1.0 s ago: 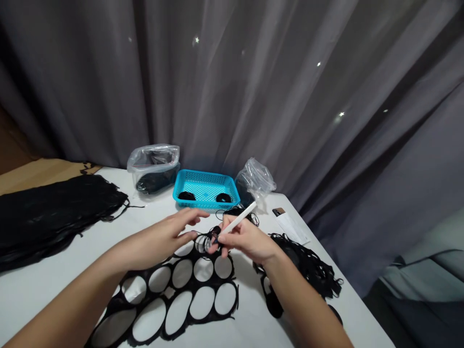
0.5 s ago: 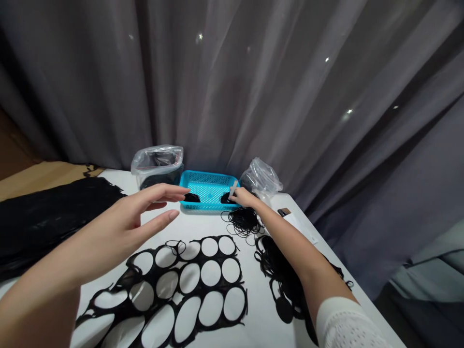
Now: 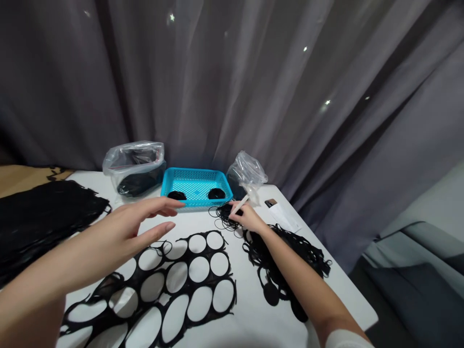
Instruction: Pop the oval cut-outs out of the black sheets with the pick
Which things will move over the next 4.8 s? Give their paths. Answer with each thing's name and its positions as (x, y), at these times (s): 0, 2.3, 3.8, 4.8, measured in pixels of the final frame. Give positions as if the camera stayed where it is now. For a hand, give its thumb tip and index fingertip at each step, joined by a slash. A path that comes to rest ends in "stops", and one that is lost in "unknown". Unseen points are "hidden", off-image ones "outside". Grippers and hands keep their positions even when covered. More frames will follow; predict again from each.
white pick: (240, 204) (202, 306) (284, 251) (176, 289)
black sheet with empty oval holes: (160, 288) (165, 344) (303, 277) hidden
left hand: (178, 220)/(180, 209) (100, 309)/(99, 286) (146, 271)/(153, 270) (12, 216)/(12, 229)
right hand: (229, 210)/(230, 210) (179, 304)/(182, 272) (269, 236)/(285, 243) (151, 286)/(166, 276)

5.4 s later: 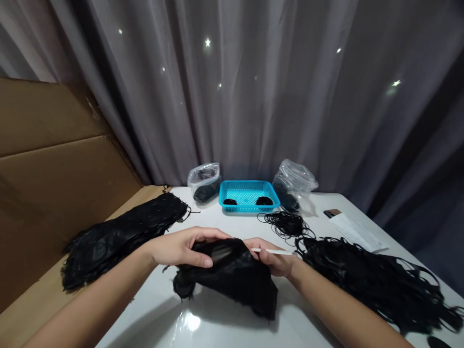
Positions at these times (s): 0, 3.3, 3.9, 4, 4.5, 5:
white pick: (271, 251) outside (308, 276) (310, 276) (307, 274) (303, 281)
right hand: (262, 256)/(256, 258) (315, 345)/outside (286, 274)/(285, 275) (286, 279)/(290, 280) (288, 282)/(290, 283) (289, 270)/(290, 279)

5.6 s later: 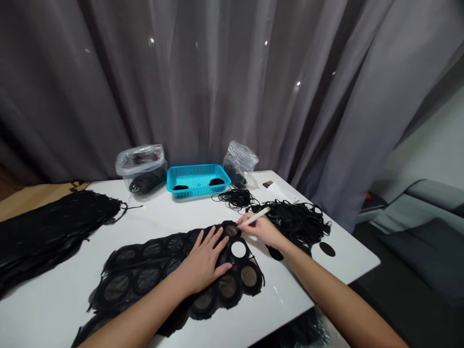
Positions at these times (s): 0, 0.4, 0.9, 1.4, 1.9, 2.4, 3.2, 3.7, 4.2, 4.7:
white pick: (254, 217) (244, 218) (245, 218) (255, 235) (269, 259) (270, 265) (254, 267) (246, 275) (266, 231) (235, 242)
left hand: (231, 264)/(230, 237) (231, 265)/(231, 240) (230, 265)/(231, 240) (229, 265)/(231, 240) (238, 319)/(249, 286) (238, 324)/(252, 292) (223, 346)/(233, 304) outside/(229, 310) outside/(229, 312) (216, 298)/(223, 270)
right hand: (241, 225)/(242, 228) (233, 230)/(235, 229) (233, 230)/(235, 230) (234, 227)/(234, 230) (254, 264)/(255, 271) (255, 277)/(262, 282) (242, 271)/(238, 276) (232, 292)/(237, 299) (248, 237)/(247, 246) (222, 259)/(226, 261)

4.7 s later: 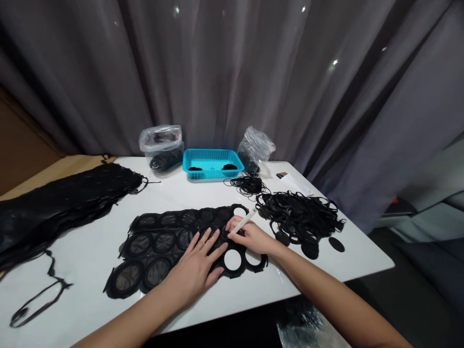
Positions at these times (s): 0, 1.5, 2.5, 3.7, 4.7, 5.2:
white pick: (242, 222) hidden (230, 215) (215, 210) (218, 230) (222, 242)
left hand: (221, 267)/(228, 245) (221, 268)/(229, 247) (218, 243)/(224, 225) (202, 250)/(208, 229) (199, 277)/(209, 253) (198, 276)/(209, 253)
right hand: (229, 235)/(232, 237) (234, 224)/(234, 231) (221, 218)/(221, 221) (203, 222)/(205, 226) (206, 242)/(207, 244) (213, 225)/(212, 232)

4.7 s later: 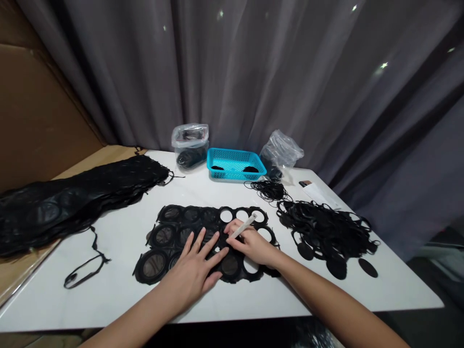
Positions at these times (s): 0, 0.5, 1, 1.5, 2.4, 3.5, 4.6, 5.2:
white pick: (241, 228) (245, 241) (249, 257) (248, 254) (247, 255) (224, 255) (243, 210) (219, 228)
left hand: (218, 271)/(229, 249) (217, 269)/(229, 249) (224, 308)/(233, 279) (224, 312)/(233, 281) (223, 311)/(234, 281) (199, 315)/(204, 283) (199, 295)/(202, 277) (197, 269)/(206, 252)
right hand: (229, 238)/(229, 240) (236, 223)/(235, 229) (233, 264)/(233, 270) (232, 269)/(237, 276) (230, 270)/(236, 276) (206, 267)/(207, 274) (226, 216)/(227, 223) (206, 240)/(210, 244)

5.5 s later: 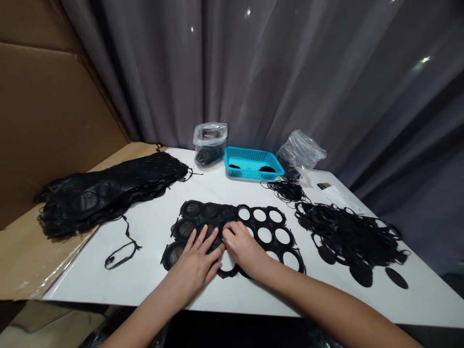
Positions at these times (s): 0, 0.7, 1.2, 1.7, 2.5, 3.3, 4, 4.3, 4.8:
white pick: (239, 215) (239, 200) (236, 203) (256, 173) (216, 200) (232, 174) (196, 199) (195, 201) (215, 177)
bunch of black oval cut-outs: hidden hidden hidden (242, 185) hidden (218, 186) (209, 190) (205, 191) (199, 194)
left hand: (218, 259)/(226, 246) (218, 237)/(226, 222) (217, 238)/(226, 222) (215, 241)/(221, 219) (202, 241)/(207, 223) (201, 240)/(205, 221) (187, 235)/(186, 223) stops
right hand: (225, 237)/(223, 242) (226, 211)/(228, 215) (225, 214)/(227, 218) (245, 177)/(248, 184) (204, 213)/(208, 216) (222, 179)/(224, 185) (184, 212)/(188, 216) (184, 213)/(187, 215) (203, 185)/(206, 191)

